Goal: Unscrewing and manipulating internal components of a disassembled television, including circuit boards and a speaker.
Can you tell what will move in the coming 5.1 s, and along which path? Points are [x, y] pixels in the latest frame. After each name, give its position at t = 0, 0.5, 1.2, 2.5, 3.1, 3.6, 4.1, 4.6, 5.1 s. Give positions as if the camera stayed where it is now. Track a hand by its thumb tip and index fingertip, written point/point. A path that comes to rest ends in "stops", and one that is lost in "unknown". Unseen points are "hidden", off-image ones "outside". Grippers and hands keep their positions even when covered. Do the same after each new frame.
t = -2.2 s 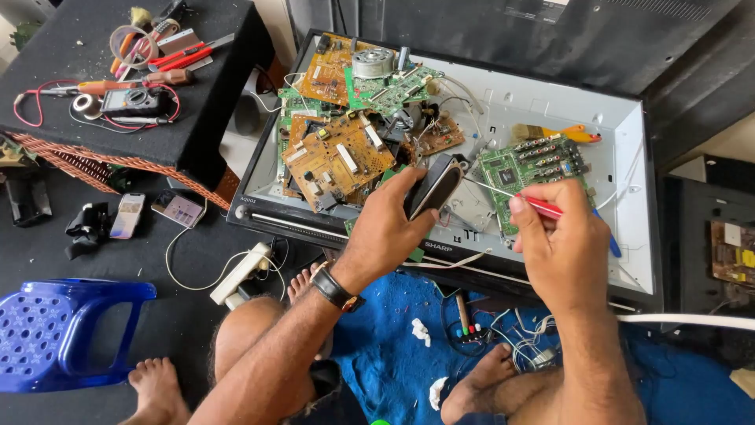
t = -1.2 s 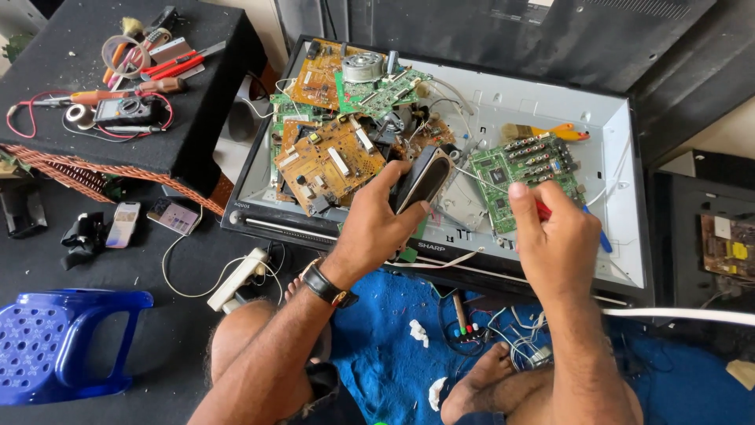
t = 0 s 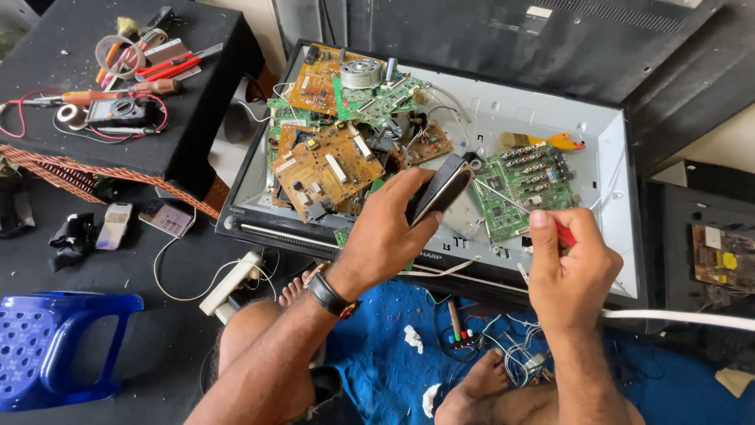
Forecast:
oblong black TV speaker: [439, 195] [433, 199] [436, 194] [431, 194] [427, 194] [425, 187] [424, 189] [415, 169] [412, 176]
red-handled screwdriver: [537, 217] [533, 215] [534, 217] [524, 212] [519, 216] [513, 208] [512, 208] [546, 199] [488, 197]
left hand: [435, 220]/[436, 181] [433, 217]/[434, 178] [430, 220]/[432, 177] [425, 211]/[431, 171] [422, 212]/[425, 173] [421, 206]/[423, 168] [417, 208]/[421, 173] [414, 190]/[410, 156] [410, 188]/[408, 160]
right hand: [537, 216]/[542, 226] [536, 217]/[541, 214] [533, 210]/[533, 211] [523, 214]/[533, 212] [521, 205]/[519, 223] [514, 210]/[522, 203] [513, 199]/[515, 215] [549, 192]/[539, 195] [479, 193]/[483, 196]

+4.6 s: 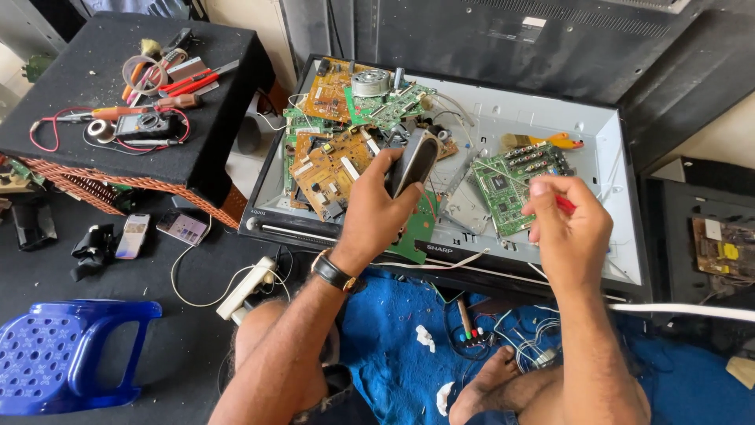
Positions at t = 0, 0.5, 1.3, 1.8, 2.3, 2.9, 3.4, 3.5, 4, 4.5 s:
oblong black TV speaker: [414, 168] [412, 174] [410, 178] [414, 195] [430, 214] [446, 227] stops
red-handled screwdriver: [537, 191] [485, 195] [482, 197] [521, 193] [536, 193] [537, 192] [531, 191] stops
left hand: [414, 187]/[409, 156] [410, 185]/[407, 160] [411, 191]/[406, 167] [395, 172]/[411, 178] [423, 196]/[436, 196] [437, 206]/[449, 209] [438, 208]/[456, 217] stops
right hand: [539, 184]/[530, 188] [476, 191]/[480, 195] [471, 191]/[478, 197] [509, 189]/[507, 191] [554, 190]/[548, 186] [554, 187]/[546, 186] [543, 187]/[538, 186] stops

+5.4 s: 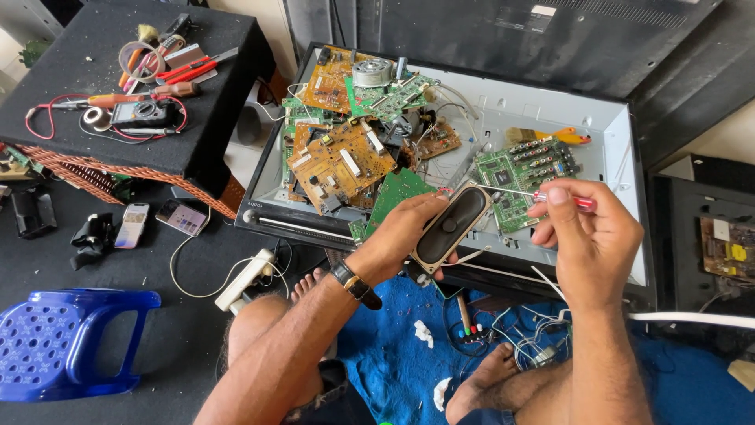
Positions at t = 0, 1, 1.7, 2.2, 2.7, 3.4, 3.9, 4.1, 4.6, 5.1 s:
oblong black TV speaker: [452, 226] [452, 227] [454, 228] [456, 229] [455, 228] [448, 226] [448, 228] [448, 228] [444, 231] [441, 239]
red-handled screwdriver: [538, 196] [543, 193] [538, 194] [538, 194] [536, 195] [528, 197] [531, 201] [529, 201] [525, 204] [523, 208]
left hand: [442, 199]/[459, 210] [447, 201]/[459, 210] [449, 203]/[463, 212] [451, 204]/[464, 213] [453, 203]/[464, 212] [452, 202]/[454, 220] [458, 210]/[457, 207] [456, 211]/[453, 207] [454, 197]/[443, 216] [454, 199]/[445, 223]
right hand: [551, 195]/[548, 190] [558, 191]/[553, 188] [551, 190]/[546, 189] [551, 193]/[545, 188] [551, 194]/[546, 188] [542, 192]/[537, 189] [539, 197]/[535, 193] [539, 199]/[535, 193] [534, 201]/[530, 196] [535, 205]/[530, 199]

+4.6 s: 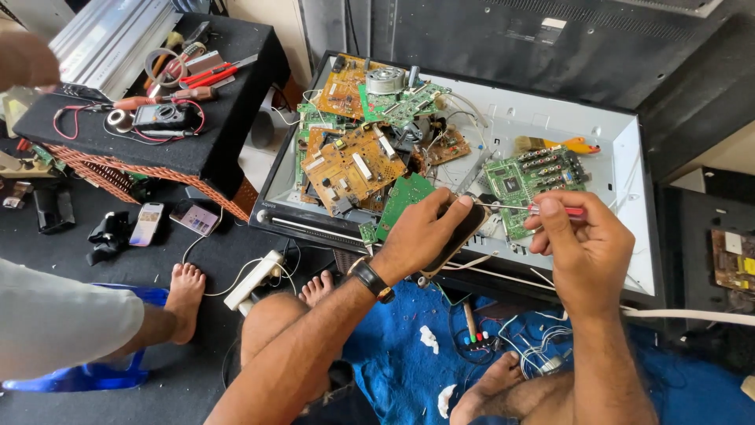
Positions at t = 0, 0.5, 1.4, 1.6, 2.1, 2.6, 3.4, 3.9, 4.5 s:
oblong black TV speaker: [453, 235] [450, 242] [449, 242] [446, 240] [440, 238] [439, 234] [443, 214] stops
red-handled screwdriver: [534, 209] [533, 212] [530, 212] [527, 213] [519, 220] [515, 215] [520, 214] stops
left hand: [464, 201]/[452, 220] [464, 203]/[454, 227] [461, 200]/[459, 227] [458, 200]/[463, 220] [451, 192]/[462, 214] [450, 190]/[439, 218] [451, 211]/[437, 207] stops
right hand: [544, 205]/[540, 201] [545, 209]/[540, 203] [539, 212]/[537, 206] [537, 216]/[534, 207] [521, 222]/[521, 209] [514, 219]/[518, 205] [514, 218]/[521, 209] [522, 215]/[525, 212] [521, 215]/[530, 209]

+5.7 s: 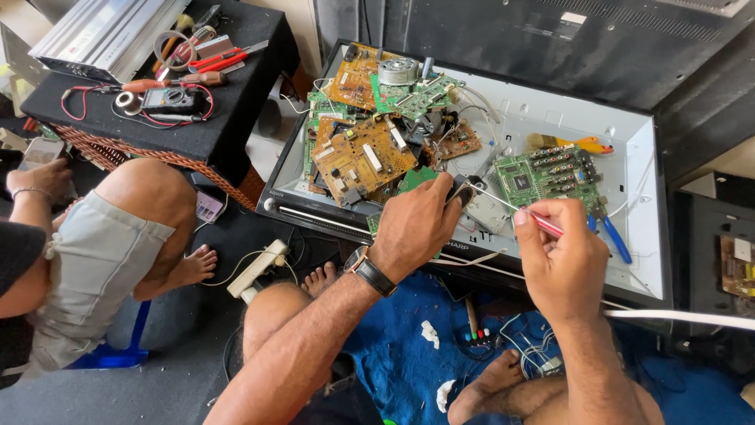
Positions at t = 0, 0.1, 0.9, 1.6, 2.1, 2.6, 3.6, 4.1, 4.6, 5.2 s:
red-handled screwdriver: [525, 214] [525, 213] [524, 212] [525, 210] [517, 212] [511, 215] [510, 213] [511, 214] [523, 215] [521, 211]
right hand: [522, 213]/[534, 213] [522, 212]/[534, 214] [522, 213]/[535, 213] [521, 215]/[540, 208] [513, 217]/[527, 215] [510, 214]/[523, 225] [506, 221]/[524, 216] [514, 217]/[524, 223] [518, 209]/[530, 214] [520, 213]/[533, 212]

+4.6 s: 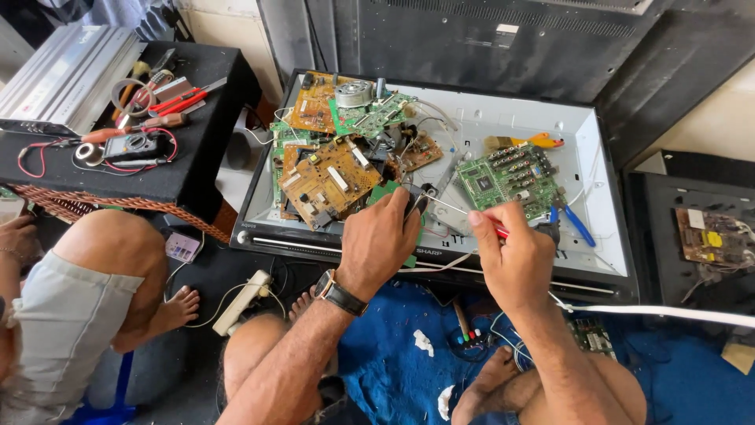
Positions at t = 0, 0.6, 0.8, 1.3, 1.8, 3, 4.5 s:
oblong black TV speaker: [412, 208] [413, 206] [414, 205] [412, 199] [411, 203] [416, 198] [395, 202]
left hand: [412, 212]/[406, 207] [412, 209]/[406, 208] [412, 211]/[405, 209] [411, 202]/[403, 200] [411, 205]/[403, 203] [413, 204]/[405, 199] [379, 170]/[391, 180]
right hand: [471, 213]/[483, 216] [474, 216]/[486, 214] [473, 213]/[488, 220] [476, 215]/[484, 240] [471, 217]/[483, 223] [468, 218]/[475, 234] [478, 209]/[479, 204]

